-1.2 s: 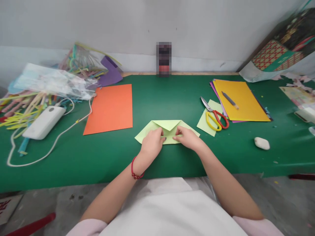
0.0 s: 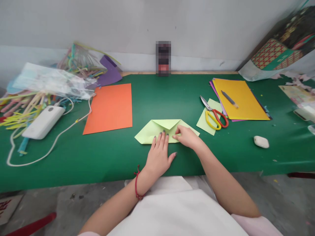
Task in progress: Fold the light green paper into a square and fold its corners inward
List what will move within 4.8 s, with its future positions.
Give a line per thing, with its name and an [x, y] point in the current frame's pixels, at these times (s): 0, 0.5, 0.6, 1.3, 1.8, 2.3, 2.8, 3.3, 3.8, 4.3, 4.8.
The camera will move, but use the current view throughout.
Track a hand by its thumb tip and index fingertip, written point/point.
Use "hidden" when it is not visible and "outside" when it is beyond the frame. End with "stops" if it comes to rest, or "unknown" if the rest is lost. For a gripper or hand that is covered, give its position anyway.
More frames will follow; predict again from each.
left hand: [174, 151]/[169, 136] [162, 139]/[164, 134] [162, 138]/[162, 131] [165, 139]/[162, 129] [162, 139]/[162, 129] [164, 139]/[162, 128] [165, 138]/[165, 133] [165, 135]/[169, 127] stops
right hand: [174, 137]/[177, 135] [174, 137]/[177, 136] [174, 137]/[177, 135] [174, 136]/[176, 135] [174, 136]/[176, 135] [174, 136]/[176, 136] [174, 136]/[177, 135] [178, 135]/[180, 135] [181, 134]/[181, 136] stops

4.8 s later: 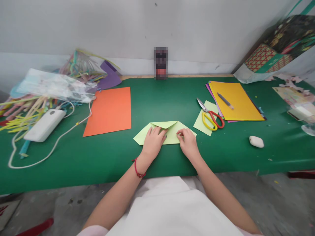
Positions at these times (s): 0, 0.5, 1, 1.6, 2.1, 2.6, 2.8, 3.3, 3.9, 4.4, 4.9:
left hand: [164, 135]/[167, 131] [167, 137]/[168, 131] [174, 159]/[167, 140] [147, 129]/[147, 126] [147, 131]/[147, 125] [169, 134]/[166, 136] [169, 134]/[165, 136] [170, 132]/[172, 125] stops
right hand: [179, 135]/[176, 136] [179, 135]/[175, 128] [179, 135]/[174, 129] [179, 135]/[174, 130] [178, 135]/[174, 129] [178, 135]/[174, 128] [178, 135]/[174, 128] [179, 134]/[175, 128] [170, 122]/[176, 141] [173, 128]/[181, 143] [180, 125]/[188, 140]

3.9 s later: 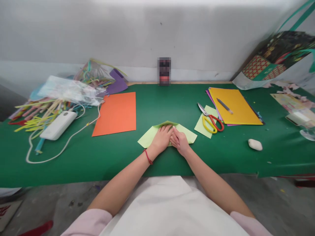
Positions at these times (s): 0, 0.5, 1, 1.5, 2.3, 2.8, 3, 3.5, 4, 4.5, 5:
folded light green paper: [167, 135] [166, 134] [167, 135] [167, 135] [167, 135] [166, 135] [167, 135] [165, 135] [155, 109] [161, 114] [178, 104]
left hand: [170, 134]/[174, 129] [171, 134]/[174, 128] [172, 133]/[175, 129] [172, 135]/[175, 129] [172, 134]/[175, 129] [170, 133]/[174, 129] [169, 133]/[174, 129] [160, 127]/[162, 125] [139, 103]/[140, 104] [147, 107]/[150, 107] [168, 113]/[167, 116]
right hand: [172, 124]/[178, 142] [174, 129]/[182, 143] [181, 127]/[189, 141] [166, 131]/[174, 144] [169, 128]/[178, 141] [181, 125]/[188, 139] [188, 126]/[193, 141] [185, 120]/[188, 137] [168, 117]/[170, 123] [165, 122]/[164, 121] [184, 109]/[179, 112]

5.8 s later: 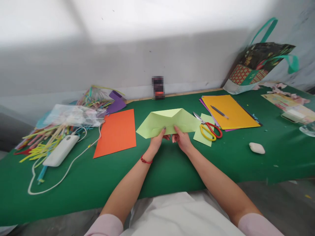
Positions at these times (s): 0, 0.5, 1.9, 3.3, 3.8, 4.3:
folded light green paper: [167, 123] [171, 121] [164, 122] [170, 115] [170, 116] [169, 123]
scissors with red and yellow handles: [207, 127] [207, 127] [205, 127] [206, 119] stops
left hand: [166, 127]/[167, 130] [160, 124]/[158, 122] [153, 126]/[148, 122] [153, 122]/[149, 119] [153, 121]/[145, 116] [151, 129]/[150, 123]
right hand: [173, 126]/[172, 130] [175, 125]/[175, 125] [206, 131]/[210, 126] [188, 117]/[194, 118] [187, 118]/[193, 118] [192, 115]/[196, 122]

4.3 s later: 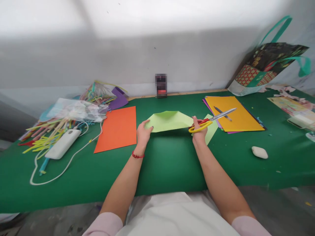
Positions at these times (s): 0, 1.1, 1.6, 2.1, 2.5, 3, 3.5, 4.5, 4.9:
folded light green paper: [170, 122] [168, 130] stops
scissors with red and yellow handles: [209, 121] [186, 119] [182, 122] [176, 124] [184, 121] [177, 124] [178, 124] [176, 124] [189, 120]
left hand: [152, 128]/[151, 121] [167, 138]/[170, 135] stops
right hand: [194, 115]/[197, 122] [176, 122]/[179, 123] [174, 122]/[178, 128] [167, 128]/[174, 131] [173, 127]/[180, 128] [167, 130]/[175, 131] [168, 130]/[176, 129] [168, 130]/[175, 130] [179, 126]/[186, 125]

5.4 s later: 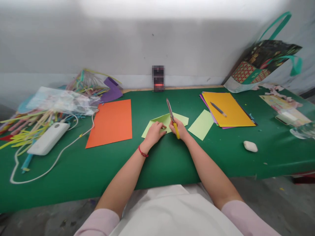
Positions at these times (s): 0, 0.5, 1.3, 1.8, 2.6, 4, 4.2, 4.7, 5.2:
scissors with red and yellow handles: [173, 120] [194, 112] [199, 111] [175, 117] [171, 120] [192, 112] [189, 112] [163, 122] [166, 120]
left hand: [164, 132]/[165, 129] [165, 132]/[165, 129] [165, 132]/[165, 129] [165, 132]/[165, 130] [158, 134]/[162, 130] [155, 136]/[158, 132] stops
right hand: [168, 125]/[172, 125] [182, 117]/[190, 117] [185, 114]/[193, 117] [166, 125]/[173, 124] [162, 127]/[170, 125] [181, 118]/[189, 117] [178, 119]/[186, 118] [153, 130]/[161, 128] [156, 129]/[164, 127]

